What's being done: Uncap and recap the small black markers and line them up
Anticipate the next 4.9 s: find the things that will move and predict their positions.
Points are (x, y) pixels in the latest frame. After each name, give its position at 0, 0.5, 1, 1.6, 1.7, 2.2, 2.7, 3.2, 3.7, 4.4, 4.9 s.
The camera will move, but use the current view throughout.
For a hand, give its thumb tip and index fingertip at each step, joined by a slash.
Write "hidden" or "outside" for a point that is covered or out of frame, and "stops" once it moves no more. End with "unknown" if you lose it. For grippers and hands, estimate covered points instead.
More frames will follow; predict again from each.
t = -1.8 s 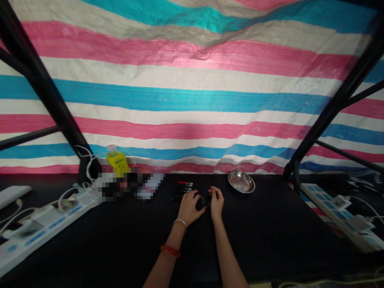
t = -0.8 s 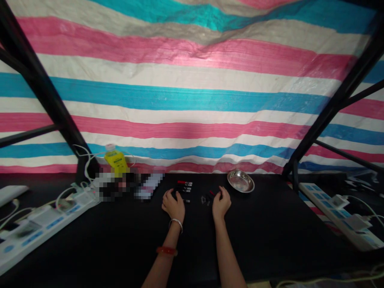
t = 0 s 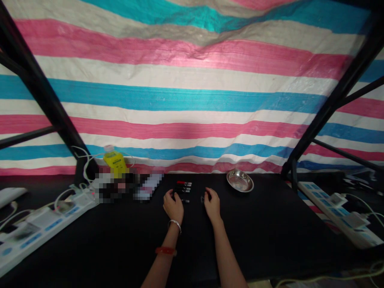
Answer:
small black marker: (184, 201) (184, 201) (185, 195) (190, 196) (190, 196) (190, 196) (189, 197) hidden hidden hidden hidden
left hand: (175, 193)/(173, 190) (175, 193)/(174, 190) (183, 191)/(178, 187) (187, 194)/(179, 183) (185, 196)/(181, 183) (186, 196)/(190, 193) (184, 197)/(188, 193) (182, 200)/(185, 196) (183, 201)/(188, 198) (188, 197)/(192, 193) (196, 199)/(199, 194)
right hand: (207, 193)/(205, 188) (188, 203)/(186, 201) (190, 195)/(190, 196) (192, 194)/(192, 196) (192, 194)/(192, 197) (192, 194)/(191, 197) (193, 194)/(192, 194) (201, 190)/(200, 192) (201, 190)/(202, 192) (202, 191)/(199, 192) (199, 195)/(196, 192)

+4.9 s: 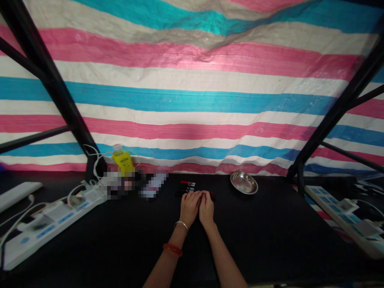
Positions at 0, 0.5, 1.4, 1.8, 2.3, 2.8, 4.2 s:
left hand: (199, 199)/(203, 194) (199, 198)/(202, 195) (200, 201)/(204, 198) (195, 196)/(198, 193) (175, 194)/(177, 191) stops
right hand: (203, 195)/(200, 192) (211, 193)/(209, 189) (209, 197)/(205, 194) (209, 197)/(206, 193) (219, 196)/(218, 192) stops

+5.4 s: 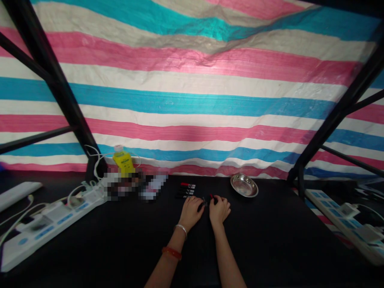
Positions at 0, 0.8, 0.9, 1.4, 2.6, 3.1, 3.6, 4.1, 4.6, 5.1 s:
small black marker: (181, 197) (181, 197) (181, 197) (181, 197) (181, 197) (183, 197) (185, 197) (188, 199) (195, 204) (196, 199)
black marker cap: (205, 203) (205, 203) (205, 203) (205, 194) (202, 195) (206, 195) (207, 195) (206, 195) (206, 195) (201, 195)
left hand: (203, 206)/(205, 204) (199, 203)/(204, 201) (198, 203)/(203, 200) (196, 202)/(201, 199) (198, 201)/(202, 194) (189, 195)/(187, 191) (186, 195)/(176, 192) (186, 198)/(183, 199) (194, 199)/(193, 203) (195, 198)/(195, 199)
right hand: (215, 200)/(215, 197) (215, 195)/(215, 194) (212, 194)/(213, 191) (208, 195)/(209, 195) (202, 194)/(205, 196) (208, 192)/(211, 192) (208, 192)/(212, 192) (208, 192)/(213, 192) (208, 192)/(212, 192) (202, 194)/(205, 192)

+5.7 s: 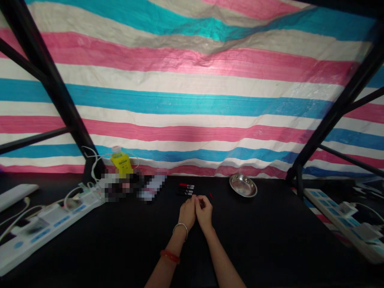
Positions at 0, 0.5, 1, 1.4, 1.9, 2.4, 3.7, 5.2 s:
small black marker: (196, 202) (197, 206) (187, 202) (190, 199) (193, 203) (188, 202) (180, 205) (180, 205)
left hand: (195, 202)/(197, 200) (198, 200)/(197, 205) (177, 192)/(185, 204) (185, 193)/(187, 204) (185, 192)/(187, 206) (175, 192)/(181, 204) (176, 191)/(177, 193) (205, 204)/(209, 202)
right hand: (197, 198)/(195, 200) (210, 194)/(203, 197) (192, 202)/(193, 197) (198, 199)/(201, 194) (201, 198)/(203, 198) (197, 198)/(199, 198) (197, 199)/(196, 195) (213, 195)/(211, 196)

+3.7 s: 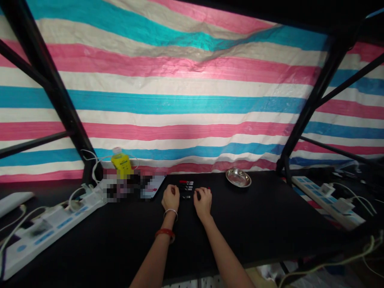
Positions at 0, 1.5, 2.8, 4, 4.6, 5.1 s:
left hand: (177, 187)/(177, 190) (204, 198)/(208, 195) (204, 198)/(206, 199) (201, 196)/(207, 197) (201, 189)/(204, 186) (198, 186)/(197, 182)
right hand: (197, 192)/(195, 190) (211, 188)/(209, 190) (209, 191)/(208, 193) (213, 186)/(213, 185) (218, 187)/(215, 181) (206, 191)/(203, 188)

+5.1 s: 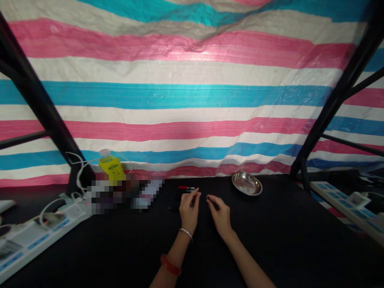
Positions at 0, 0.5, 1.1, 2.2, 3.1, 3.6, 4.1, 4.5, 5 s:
small black marker: (179, 198) (179, 198) (179, 198) (179, 198) (179, 198) (179, 198) (179, 198) (184, 198) (196, 195)
left hand: (199, 195)/(198, 190) (199, 194)/(195, 188) (202, 196)/(198, 189) (205, 197)/(204, 193) (190, 197)/(172, 189) (192, 196)/(173, 190) (192, 196)/(174, 189) (191, 196)/(174, 188) (202, 197)/(198, 189)

